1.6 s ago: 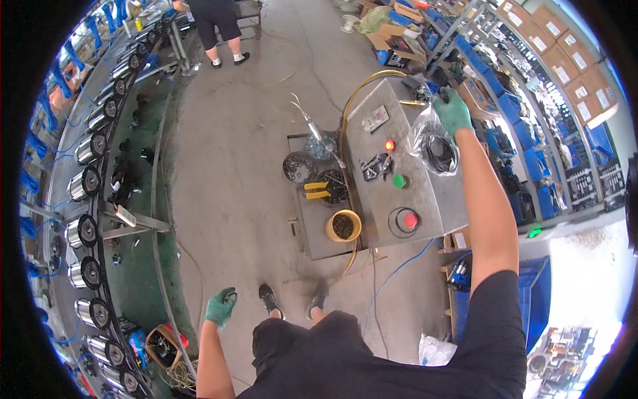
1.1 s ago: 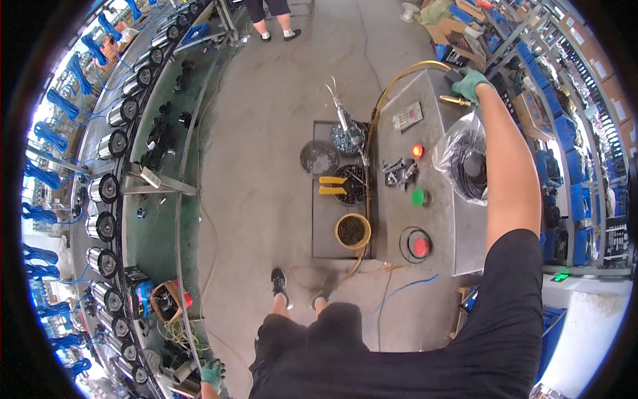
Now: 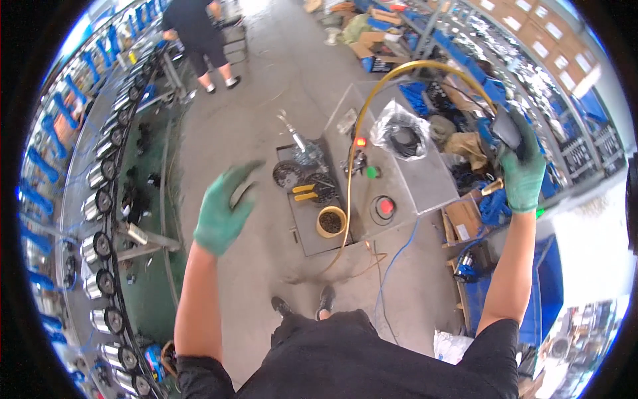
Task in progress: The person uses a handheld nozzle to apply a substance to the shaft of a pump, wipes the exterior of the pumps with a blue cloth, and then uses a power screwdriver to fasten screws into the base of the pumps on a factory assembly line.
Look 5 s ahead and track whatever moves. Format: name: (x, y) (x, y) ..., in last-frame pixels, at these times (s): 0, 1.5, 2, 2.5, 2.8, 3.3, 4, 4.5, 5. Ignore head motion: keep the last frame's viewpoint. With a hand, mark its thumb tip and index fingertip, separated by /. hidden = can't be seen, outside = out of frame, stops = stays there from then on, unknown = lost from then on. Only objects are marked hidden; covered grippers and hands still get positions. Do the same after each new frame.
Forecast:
brass nozzle gun with yellow hose: (501, 172) (380, 220) (347, 252) (369, 269) (364, 252) (360, 249) stops
dark smartphone: (506, 130) (428, 164) (428, 178) stops
left hand: (257, 192)/(257, 165) (360, 244)/(351, 232) (320, 283)/(318, 272) (329, 307)/(336, 294) (251, 357)/(244, 349) outside outside stops
right hand: (504, 147)/(512, 113) (427, 165)/(425, 158) (403, 226)/(400, 228) (374, 259)/(371, 264) (371, 237)/(363, 247) (359, 235)/(356, 247) stops

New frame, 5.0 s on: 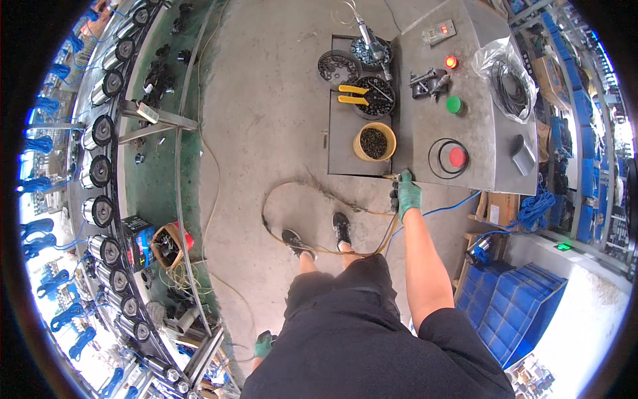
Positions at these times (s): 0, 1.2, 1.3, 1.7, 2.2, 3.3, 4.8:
brass nozzle gun with yellow hose: (397, 186) (397, 182) (397, 182) (398, 180) (398, 179) (409, 160) (143, 327)
left hand: (269, 335)/(268, 331) (279, 339)/(278, 335) (278, 339)/(277, 336) (282, 342)/(281, 339) (282, 343)/(281, 340) (297, 337)/(296, 334) (133, 330)/(136, 328)
right hand: (405, 168)/(396, 185) (407, 164)/(398, 180) (407, 163)/(398, 180) (406, 162)/(398, 179) (406, 161)/(399, 179) (420, 145)/(410, 153) (151, 333)/(144, 328)

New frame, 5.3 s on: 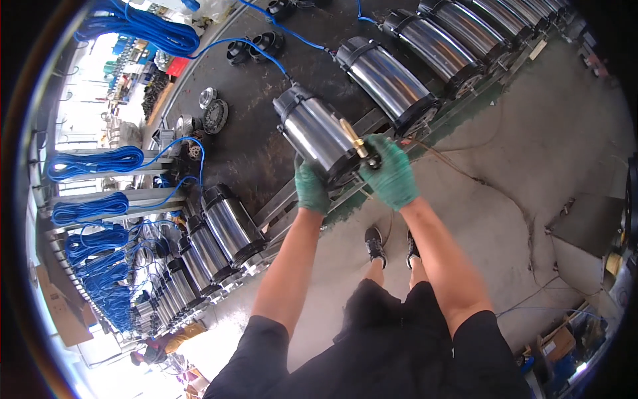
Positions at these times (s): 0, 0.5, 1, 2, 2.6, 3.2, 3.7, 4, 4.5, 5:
brass nozzle gun with yellow hose: (361, 148) (401, 148) (376, 207) (381, 188) (372, 189) (384, 177) (380, 168) stops
steel pump with black ends: (317, 135) (334, 120) (340, 138) (343, 134) (349, 131) (356, 138) (351, 131) (354, 135) (347, 129) (348, 129)
left hand: (313, 156)/(311, 141) (316, 135)/(303, 130) (345, 149)/(345, 126) (322, 145)/(368, 119) (353, 119)/(370, 111) (365, 131)/(376, 116) (364, 126)/(372, 111) (369, 126)/(378, 113) (364, 124)/(373, 111) (367, 127)/(378, 113)
right hand: (366, 161)/(365, 139) (393, 161)/(403, 146) (370, 225)/(378, 206) (396, 191)/(386, 188) (383, 191)/(373, 186) (399, 180)/(390, 175) (395, 172)/(386, 171) (396, 168)/(387, 165) (396, 168)/(388, 163) (401, 171)/(389, 170)

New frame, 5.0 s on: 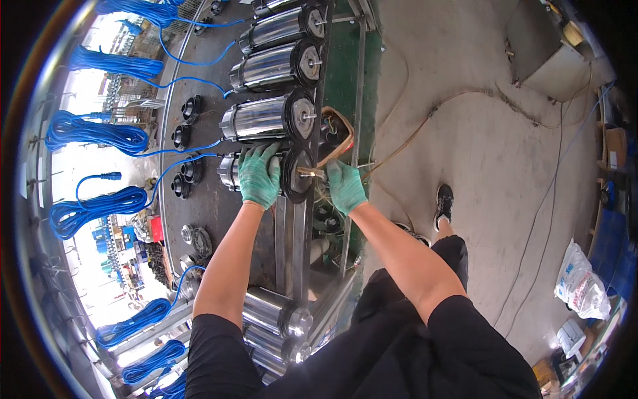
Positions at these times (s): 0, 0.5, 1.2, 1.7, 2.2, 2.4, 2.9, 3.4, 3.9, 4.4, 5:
brass nozzle gun with yellow hose: (318, 174) (320, 171) (315, 175) (316, 175) (315, 175) (317, 175) (322, 170) (336, 159) (325, 121) stops
left hand: (276, 158)/(276, 143) (278, 156)/(276, 141) (273, 160)/(273, 145) (273, 161)/(273, 146) (272, 160)/(273, 146) (273, 160)/(272, 146) (281, 156)/(278, 140) (268, 143)/(271, 99) (268, 135)/(277, 91) (273, 135)/(278, 94) (275, 146)/(262, 113)
right hand: (329, 162)/(327, 170) (328, 164)/(326, 173) (323, 166)/(322, 167) (324, 167)/(323, 170) (322, 167)/(323, 168) (324, 165)/(323, 169) (330, 166)/(331, 173) (350, 150)/(342, 159) (337, 110)/(333, 123) (335, 117)/(332, 127) (330, 112)/(330, 126)

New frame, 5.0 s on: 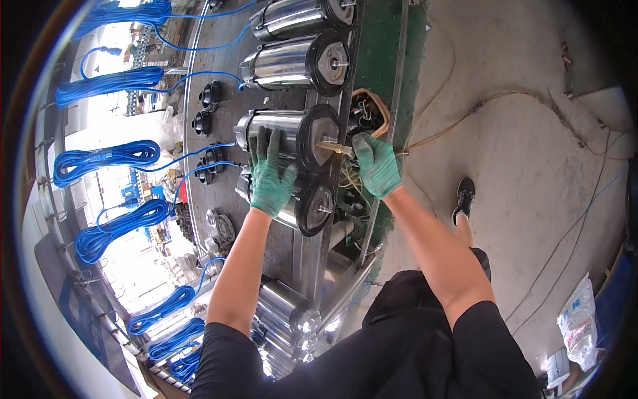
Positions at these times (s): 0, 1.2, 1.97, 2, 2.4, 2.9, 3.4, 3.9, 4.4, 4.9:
left hand: (292, 164)/(276, 129) (296, 159)/(277, 129) (289, 131)/(280, 108) (290, 126)/(284, 104) (292, 129)/(287, 115) stops
right hand: (354, 139)/(354, 146) (352, 139)/(352, 146) (347, 144)/(349, 148) (347, 145)/(349, 149) stops

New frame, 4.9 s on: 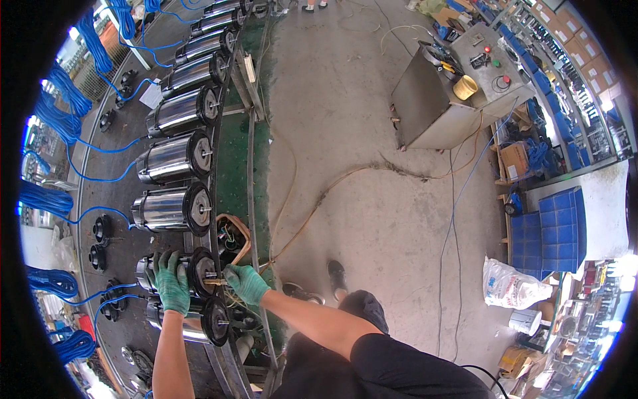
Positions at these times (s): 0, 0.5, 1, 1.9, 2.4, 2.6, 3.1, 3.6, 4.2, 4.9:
brass nozzle gun with yellow hose: (223, 281) (223, 280) (225, 209) (219, 205) (219, 206) (214, 210) (218, 216) stops
left hand: (180, 266)/(176, 255) (180, 267)/(172, 250) (179, 201)/(173, 182) (185, 201)/(181, 185) (186, 200)/(182, 187) (180, 205)/(177, 191) (182, 210)/(178, 194) unknown
right hand: (224, 274)/(227, 276) (225, 271)/(227, 270) (233, 198)/(232, 211) (226, 193)/(226, 205) (228, 191)/(229, 208) (222, 195)/(223, 209) (222, 204)/(222, 214) stops

